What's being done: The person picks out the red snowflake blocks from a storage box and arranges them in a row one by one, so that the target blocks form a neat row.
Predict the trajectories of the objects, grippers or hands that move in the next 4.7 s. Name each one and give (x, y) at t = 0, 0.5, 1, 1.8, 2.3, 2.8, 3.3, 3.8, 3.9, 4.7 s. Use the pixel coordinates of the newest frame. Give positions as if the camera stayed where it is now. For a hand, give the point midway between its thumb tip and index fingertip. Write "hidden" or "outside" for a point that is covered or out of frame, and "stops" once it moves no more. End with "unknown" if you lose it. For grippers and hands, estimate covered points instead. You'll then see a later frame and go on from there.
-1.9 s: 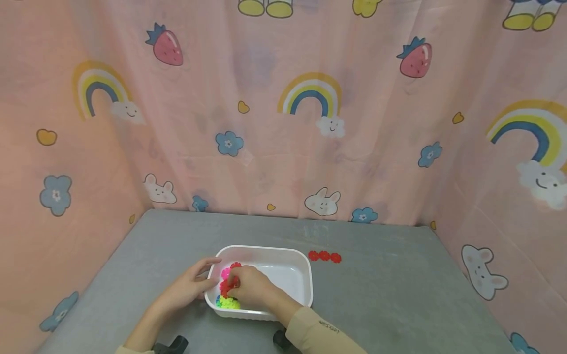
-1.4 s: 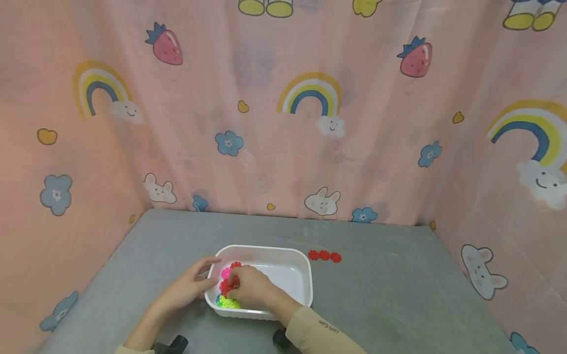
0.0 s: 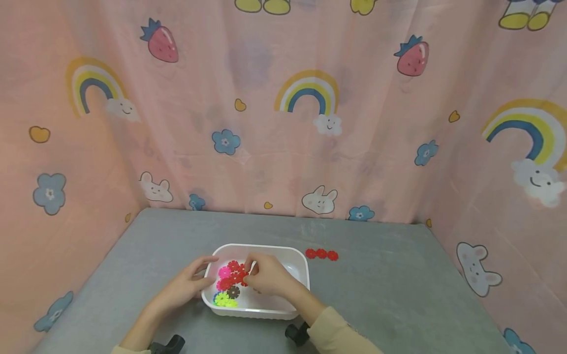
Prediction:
red snowflake block: (243, 280) (266, 273) (294, 265) (339, 245) (345, 255) stops
right hand: (254, 276) (276, 270) (304, 262) (347, 242) (354, 251) (355, 250) (346, 238) (322, 236) (314, 236) (264, 256)

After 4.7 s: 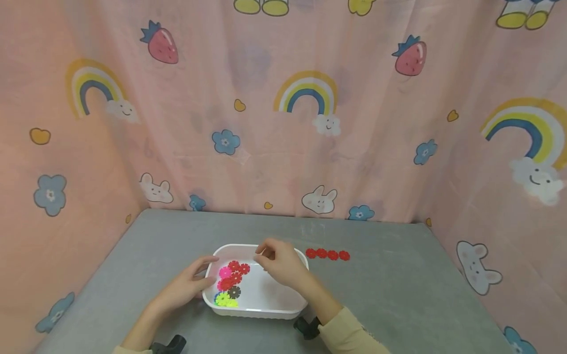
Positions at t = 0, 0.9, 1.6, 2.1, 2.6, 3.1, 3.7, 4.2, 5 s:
red snowflake block: (228, 282) (228, 282) (226, 282) (230, 281) (235, 279) (245, 277) (278, 263) (309, 251) (353, 242)
right hand: (263, 255) (237, 275) (236, 283) (240, 281) (242, 278) (254, 274) (287, 262) (318, 250) (362, 239)

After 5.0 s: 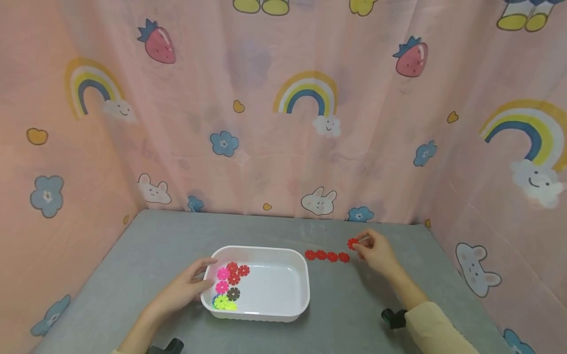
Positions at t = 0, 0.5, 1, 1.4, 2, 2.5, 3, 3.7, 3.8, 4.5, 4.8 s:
red snowflake block: (353, 244) (357, 256) stops
red snowflake block: (244, 270) (244, 270) (244, 270) (244, 270) (244, 270) (244, 270) (244, 270) (244, 270) (244, 271) (246, 278) (247, 283)
right hand: (362, 241) (365, 253) (366, 239) (354, 233) (319, 237) (286, 247) (259, 255) (251, 273) (252, 274) (253, 279) (255, 283)

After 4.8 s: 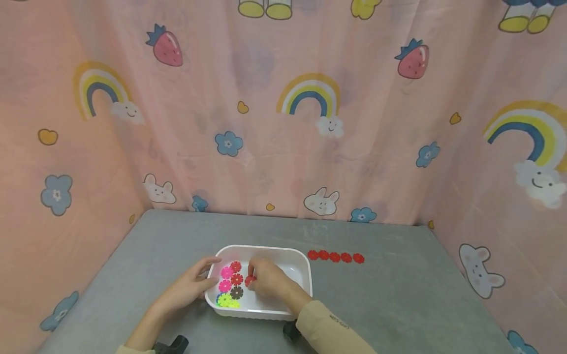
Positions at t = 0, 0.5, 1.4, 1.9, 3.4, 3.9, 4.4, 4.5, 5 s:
red snowflake block: (250, 281) (252, 285) (270, 277) (304, 261) (371, 257) stops
right hand: (257, 282) (259, 285) (277, 277) (310, 262) (378, 255) (372, 245) (349, 239) (343, 239) (314, 244)

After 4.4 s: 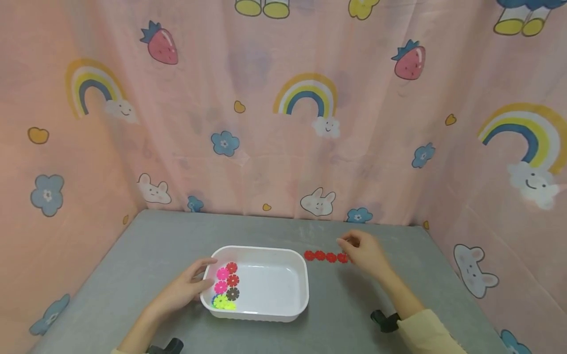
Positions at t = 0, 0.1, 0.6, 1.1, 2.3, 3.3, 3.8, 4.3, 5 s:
red snowflake block: (232, 280) (232, 280) (232, 280) (232, 280) (232, 280) (233, 281) (237, 282) (244, 279) (290, 259)
right hand: (345, 240) (340, 240) (310, 245) (280, 248) (240, 275) (242, 282) (246, 282) (255, 277) (300, 258)

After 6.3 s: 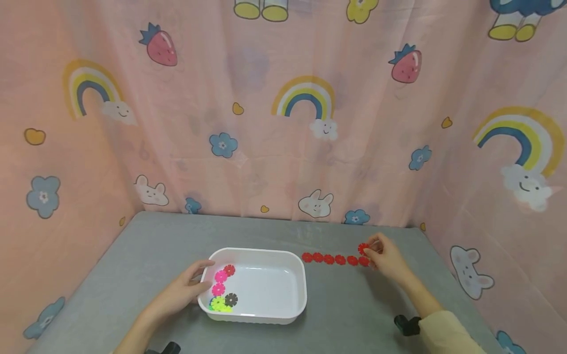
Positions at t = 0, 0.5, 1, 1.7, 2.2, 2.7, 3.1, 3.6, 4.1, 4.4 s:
red snowflake block: (364, 249) (377, 259) (377, 259) (378, 264) stops
right hand: (372, 246) (385, 256) (386, 255) (368, 236) (336, 237) (294, 244) (263, 249) (243, 257) (238, 269) (238, 270)

